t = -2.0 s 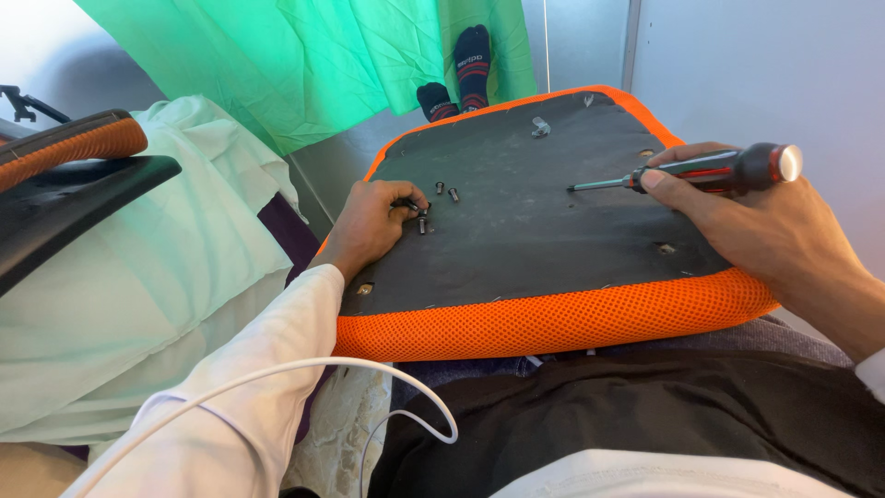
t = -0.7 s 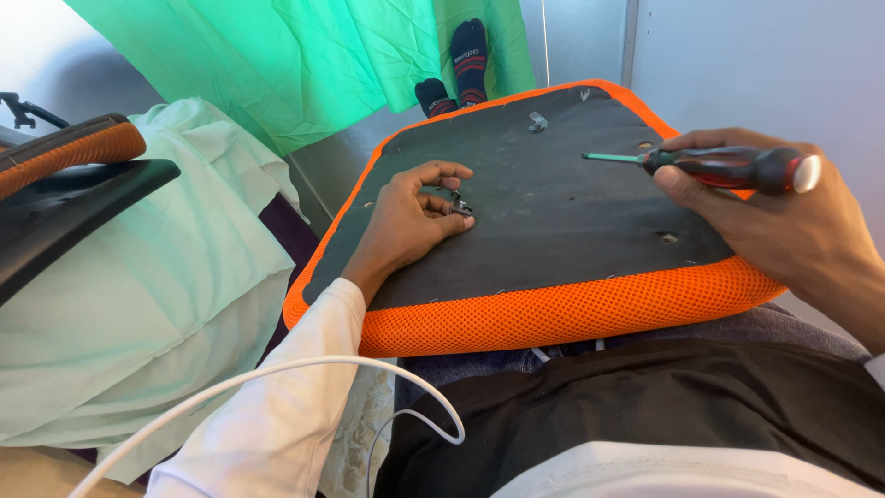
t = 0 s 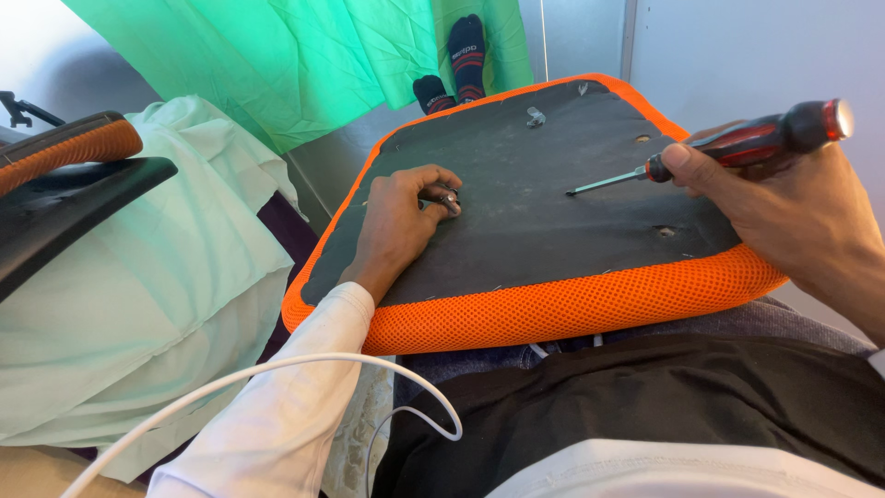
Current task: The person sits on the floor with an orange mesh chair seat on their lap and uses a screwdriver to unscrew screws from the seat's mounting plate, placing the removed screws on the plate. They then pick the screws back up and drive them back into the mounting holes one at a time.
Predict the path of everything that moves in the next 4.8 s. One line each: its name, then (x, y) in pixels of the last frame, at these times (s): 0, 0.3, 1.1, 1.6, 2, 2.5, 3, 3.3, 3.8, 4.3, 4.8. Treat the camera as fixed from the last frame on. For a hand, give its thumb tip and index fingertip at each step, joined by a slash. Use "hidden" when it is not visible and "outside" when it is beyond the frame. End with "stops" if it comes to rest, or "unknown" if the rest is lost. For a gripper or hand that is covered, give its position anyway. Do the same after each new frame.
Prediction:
red and black screwdriver: (719, 152) (720, 109) (758, 112) (747, 116) (748, 118) (744, 119) (742, 119) (721, 73) (699, 68) (690, 67) (685, 72)
small metal screw: hidden (432, 191) (673, 210) (570, 171) (556, 178) (573, 187) (569, 182) (569, 177) (571, 183) stops
left hand: (448, 209)/(456, 184) (431, 201)/(444, 171) (683, 227)/(682, 202) (580, 178)/(573, 165) (555, 170)/(548, 161) (573, 180)/(568, 166) (570, 188)/(572, 169) (570, 189)/(573, 162) (572, 192)/(570, 167) (573, 192)/(571, 173) (573, 196)/(572, 177)
right hand: (668, 167)/(691, 178) (690, 111)/(687, 128) (763, 67)/(741, 118) (759, 75)/(765, 98) (768, 76)/(772, 101) (761, 74)/(757, 113) (760, 80)/(756, 108) (729, 37)/(762, 27) (682, 55)/(756, 7) (673, 64)/(748, 17) (669, 56)/(739, 15)

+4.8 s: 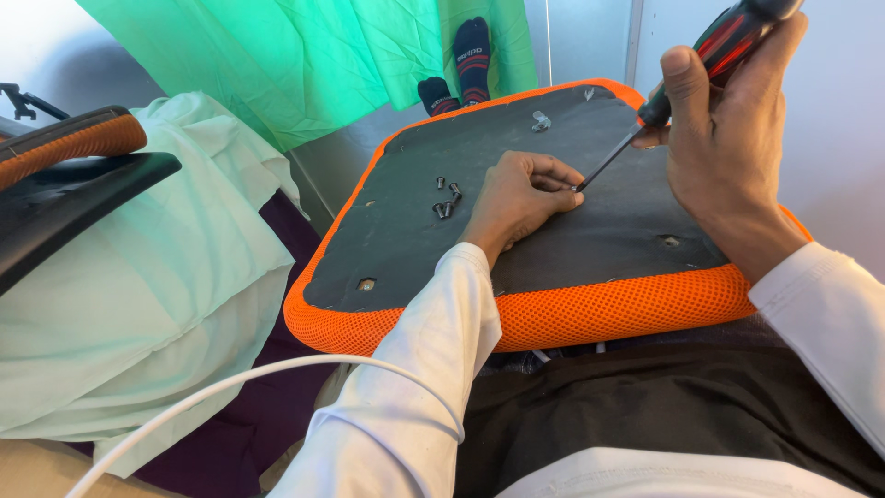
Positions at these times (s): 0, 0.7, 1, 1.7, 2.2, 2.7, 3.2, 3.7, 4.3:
red and black screwdriver: (691, 79) (664, 81) (613, 76) (621, 73) (603, 76) (571, 82) (584, 78) (587, 76) (579, 77)
left hand: (577, 201)/(576, 181) (581, 200)/(577, 181) (583, 200)/(575, 182) (586, 203)/(578, 185) (590, 195)/(582, 187) (590, 180)/(583, 164) (601, 186)/(582, 165) (598, 188)/(586, 170) (599, 191)/(586, 172)
right hand: (675, 63)/(745, 24) (638, 67)/(719, 10) (589, 56)/outside (605, 62)/(640, 10) (576, 78)/(601, 18) (554, 115)/(596, 40) (568, 114)/(593, 64) (569, 108)/(584, 71) (569, 113)/(581, 77)

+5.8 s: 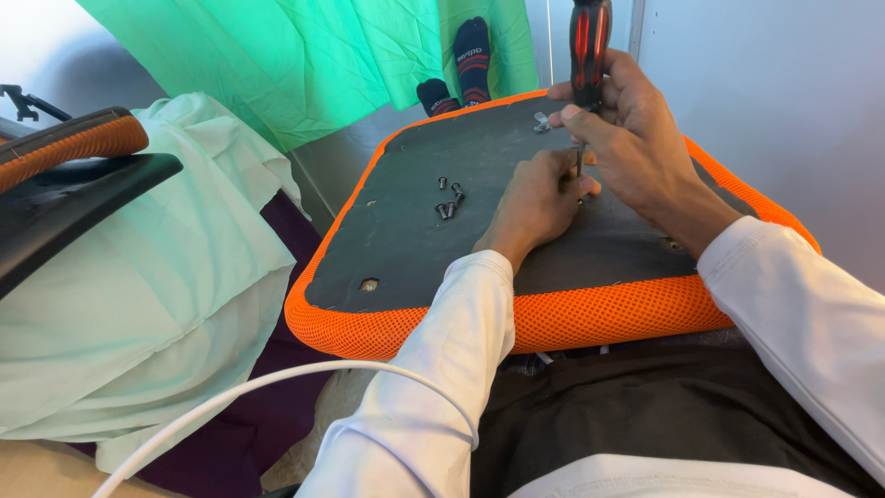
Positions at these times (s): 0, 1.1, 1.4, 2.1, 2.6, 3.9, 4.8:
red and black screwdriver: (588, 80) (600, 80) (577, 80) (585, 79) (582, 80) (612, 82) (587, 80)
left hand: (595, 174)/(595, 157) (588, 184)/(597, 167) (597, 195)/(587, 158) (600, 193)/(585, 153) (594, 184)/(587, 158) (594, 187)/(581, 180) (593, 184)/(581, 170)
right hand: (569, 111)/(571, 65) (579, 97)/(583, 51) (573, 113)/(596, 61) (571, 110)/(588, 68) (562, 114)/(583, 79) (561, 114)/(595, 66) (560, 118)/(581, 91)

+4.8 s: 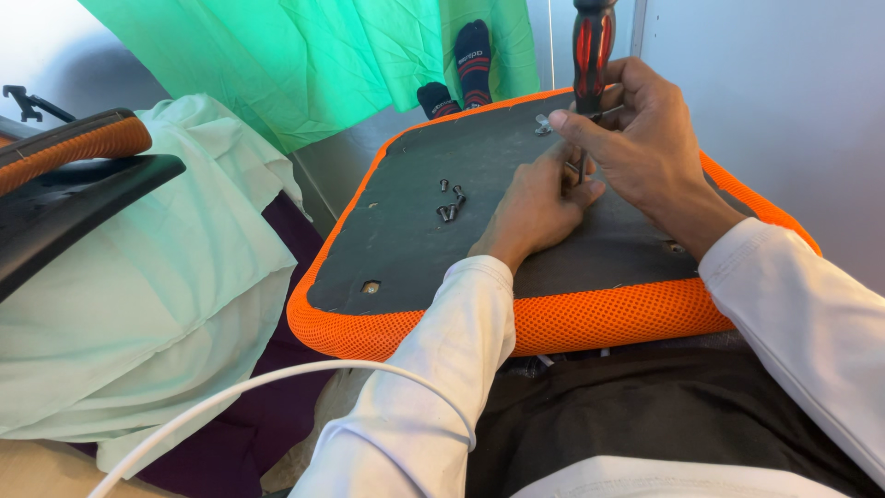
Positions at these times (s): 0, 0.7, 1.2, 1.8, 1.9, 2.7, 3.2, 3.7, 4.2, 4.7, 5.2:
right hand: (563, 121)/(584, 94) (566, 114)/(585, 96) (568, 115)/(580, 104) (563, 112)/(576, 103) (573, 98)/(573, 93) (573, 113)/(586, 86) (581, 99)/(565, 104) (572, 105)/(571, 88) (562, 120)/(565, 97) (571, 110)/(579, 89) (571, 113)/(580, 100)

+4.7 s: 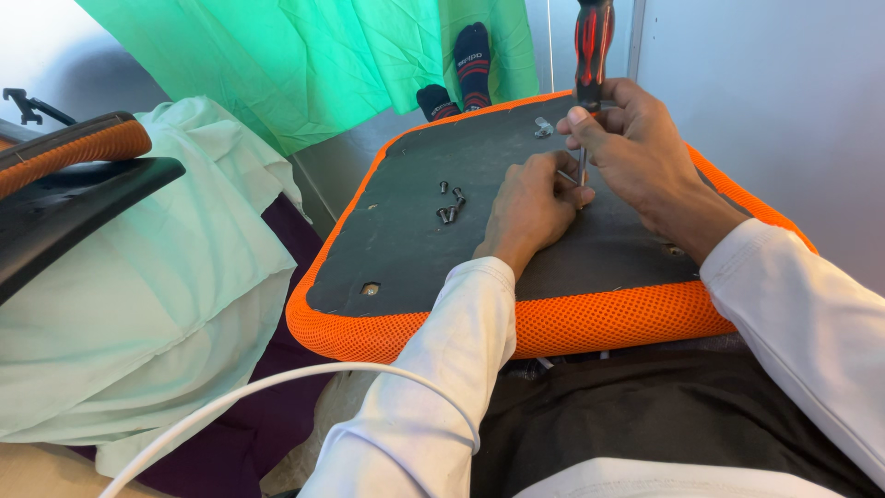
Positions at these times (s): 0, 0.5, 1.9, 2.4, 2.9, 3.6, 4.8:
red and black screwdriver: (589, 86) (600, 86) (571, 88) (569, 86) (592, 84) (591, 87) (574, 85)
right hand: (569, 113)/(576, 92) (569, 116)/(577, 103) (572, 121)/(585, 97) (562, 113)/(557, 93) (571, 113)/(572, 100) (579, 106)/(574, 102) (578, 102)/(575, 93)

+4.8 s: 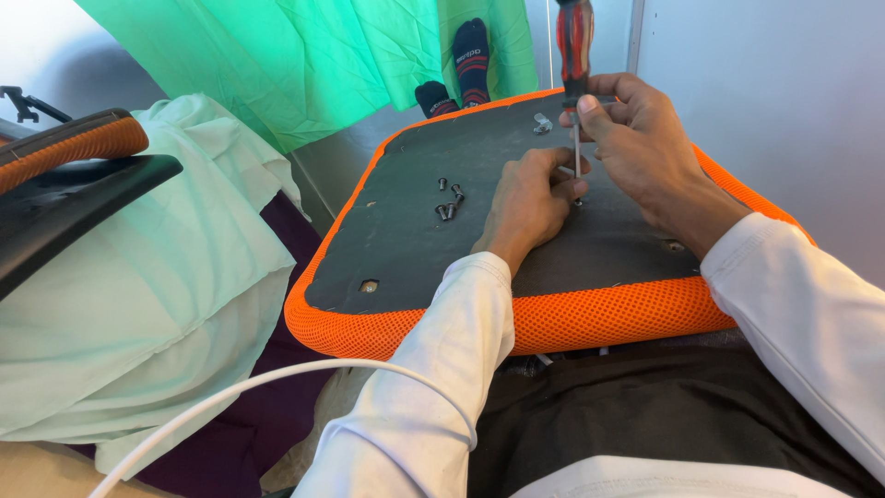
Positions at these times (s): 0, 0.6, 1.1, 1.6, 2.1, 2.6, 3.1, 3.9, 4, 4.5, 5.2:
red and black screwdriver: (575, 80) (578, 78) (582, 78) (600, 83) (575, 85) (588, 82) (604, 86) (621, 84) (607, 85) (565, 83) (573, 83)
right hand: (580, 97)/(577, 89) (582, 101)/(580, 80) (581, 100)/(573, 90) (567, 117)/(591, 88) (565, 119)/(578, 91) (598, 102)/(589, 73) (579, 102)/(595, 75) (598, 94)/(608, 47) (600, 98)/(592, 60) (580, 102)/(577, 72) (584, 107)/(576, 86)

